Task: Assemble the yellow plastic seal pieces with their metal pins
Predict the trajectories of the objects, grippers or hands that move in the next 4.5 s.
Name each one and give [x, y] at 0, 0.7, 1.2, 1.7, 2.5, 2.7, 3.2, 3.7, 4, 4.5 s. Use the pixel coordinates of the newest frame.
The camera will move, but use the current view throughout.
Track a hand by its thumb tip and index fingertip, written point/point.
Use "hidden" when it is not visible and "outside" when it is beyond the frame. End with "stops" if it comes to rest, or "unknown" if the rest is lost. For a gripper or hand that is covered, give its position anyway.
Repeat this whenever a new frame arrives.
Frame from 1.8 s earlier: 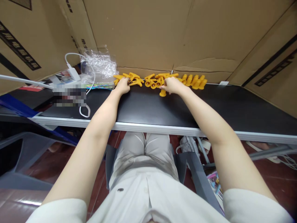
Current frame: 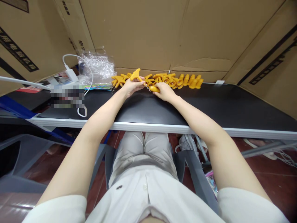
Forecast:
yellow T-handle with metal spiral pin: [136, 76] [136, 76] [138, 86] [140, 82] [139, 81] [139, 81] [139, 80] [139, 80] [141, 77] [143, 74]
yellow plastic flared sleeve: [155, 89] [154, 87] [154, 87] [154, 84] [155, 83] [155, 83] [155, 82] [155, 80] [157, 78] [158, 73]
left hand: [146, 83]/[144, 77] [147, 79]/[145, 77] [145, 86]/[139, 73] [141, 88]/[144, 80] [142, 86]/[143, 81] [140, 85]/[142, 81] [143, 84]/[141, 81] [140, 84]/[140, 81] [142, 82]/[141, 78] [148, 78]/[144, 74]
right hand: [154, 93]/[154, 91] [154, 91]/[153, 88] [154, 90]/[153, 87] [153, 88]/[151, 81] [153, 74]/[157, 84] [153, 76]/[156, 84] [151, 77]/[156, 89] [152, 75]/[158, 83] [156, 66]/[158, 82] [157, 67]/[161, 73]

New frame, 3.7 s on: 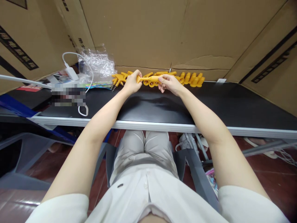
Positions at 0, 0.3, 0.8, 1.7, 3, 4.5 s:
yellow T-handle with metal spiral pin: [140, 79] [142, 76] [144, 72] [145, 76] [147, 75] [152, 69]
yellow plastic flared sleeve: [156, 79] [159, 76] [159, 71] [161, 76] [164, 77] [159, 71]
left hand: [141, 83]/[141, 79] [143, 80]/[142, 76] [149, 77]/[145, 72] [147, 79]/[148, 74] [147, 79]/[148, 74] [147, 87]/[148, 87]
right hand: [153, 73]/[159, 82] [157, 64]/[159, 80] [159, 65]/[162, 71] [159, 66]/[163, 79] [162, 64]/[167, 80] [152, 73]/[155, 70]

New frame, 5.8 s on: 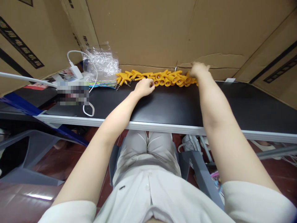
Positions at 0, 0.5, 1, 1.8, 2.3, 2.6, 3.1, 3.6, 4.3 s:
yellow T-handle with metal spiral pin: hidden hidden [123, 78] [124, 77] [125, 73] [133, 66] [141, 72] [146, 79] [147, 81]
yellow plastic flared sleeve: hidden hidden [194, 85] [181, 91] [175, 89] [176, 82] [164, 81] stops
left hand: [152, 87]/[153, 88] [152, 88]/[153, 89] [152, 88]/[153, 90] [129, 82]/[124, 77] [125, 77]/[122, 72] [137, 70]/[132, 67] [145, 69]/[144, 68] [152, 79]/[147, 71] [147, 86]/[150, 79]
right hand: [190, 74]/[192, 66] [195, 81]/[195, 75] [194, 79]/[201, 78] [180, 87]/[184, 88] [172, 89]/[178, 90] [172, 90]/[175, 85] [164, 85]/[163, 79] [162, 83]/[161, 78] [158, 86]/[158, 77]

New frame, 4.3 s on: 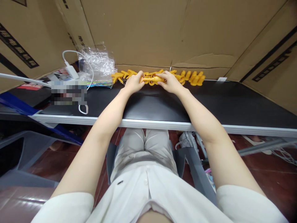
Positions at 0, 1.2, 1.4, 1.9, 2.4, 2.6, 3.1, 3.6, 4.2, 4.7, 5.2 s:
right hand: [154, 84]/[153, 76] [163, 64]/[159, 81] [159, 71]/[161, 74] [155, 74]/[160, 80] [157, 68]/[158, 82] [155, 77]/[159, 79] [159, 65]/[159, 81] [158, 80]/[161, 76] [161, 67]/[163, 77] [157, 77]/[161, 77] [158, 73]/[162, 77]

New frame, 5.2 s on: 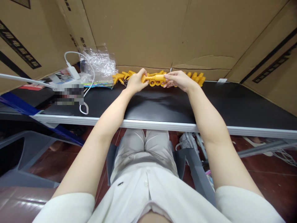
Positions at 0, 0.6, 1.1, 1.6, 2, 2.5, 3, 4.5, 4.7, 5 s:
yellow T-handle with metal spiral pin: [145, 78] [145, 77] [153, 71] [174, 62] [168, 69] hidden hidden hidden hidden hidden
yellow plastic flared sleeve: [160, 77] [161, 76] [170, 67] [187, 63] [175, 73] hidden hidden hidden hidden hidden
yellow T-handle with metal spiral pin: hidden hidden hidden hidden [118, 77] [118, 77] [118, 77] [118, 77] [119, 75] [119, 67]
yellow plastic flared sleeve: hidden hidden hidden hidden hidden hidden hidden hidden [198, 76] [198, 65]
left hand: [146, 82]/[146, 77] [146, 83]/[146, 76] [148, 79]/[147, 67] [145, 80]/[146, 82] [146, 81]/[147, 82] [147, 81]/[148, 84] [147, 89]/[147, 91] [124, 86]/[120, 82] [122, 81]/[121, 79] [121, 72]/[120, 69]
right hand: [158, 74]/[163, 79] [159, 73]/[165, 77] [169, 59]/[172, 67] [183, 60]/[185, 59] [172, 77]/[171, 67] [191, 77]/[193, 67] [186, 86]/[184, 84] [188, 83]/[191, 80] [194, 79]/[196, 76] [193, 68]/[195, 64]

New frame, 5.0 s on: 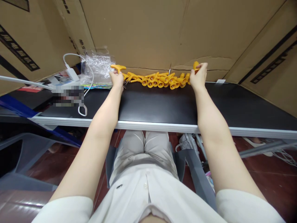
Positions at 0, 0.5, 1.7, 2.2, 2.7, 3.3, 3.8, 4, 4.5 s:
yellow T-handle with metal spiral pin: [118, 68] [134, 67] [138, 76] [141, 80] [141, 78] stops
yellow plastic flared sleeve: [196, 66] [157, 82] [156, 79] [157, 77] stops
left hand: [120, 73]/[119, 70] [138, 74]/[136, 70] [137, 67]/[141, 73] [143, 87]/[144, 79] [141, 82]/[143, 77] [143, 81]/[144, 75] stops
right hand: [191, 69]/[193, 65] [157, 89]/[155, 81] [153, 87]/[153, 78] [154, 83]/[156, 73] [158, 67]/[162, 82] [159, 65]/[163, 79] [157, 77]/[160, 74] [156, 81]/[161, 75] [157, 66]/[163, 79]

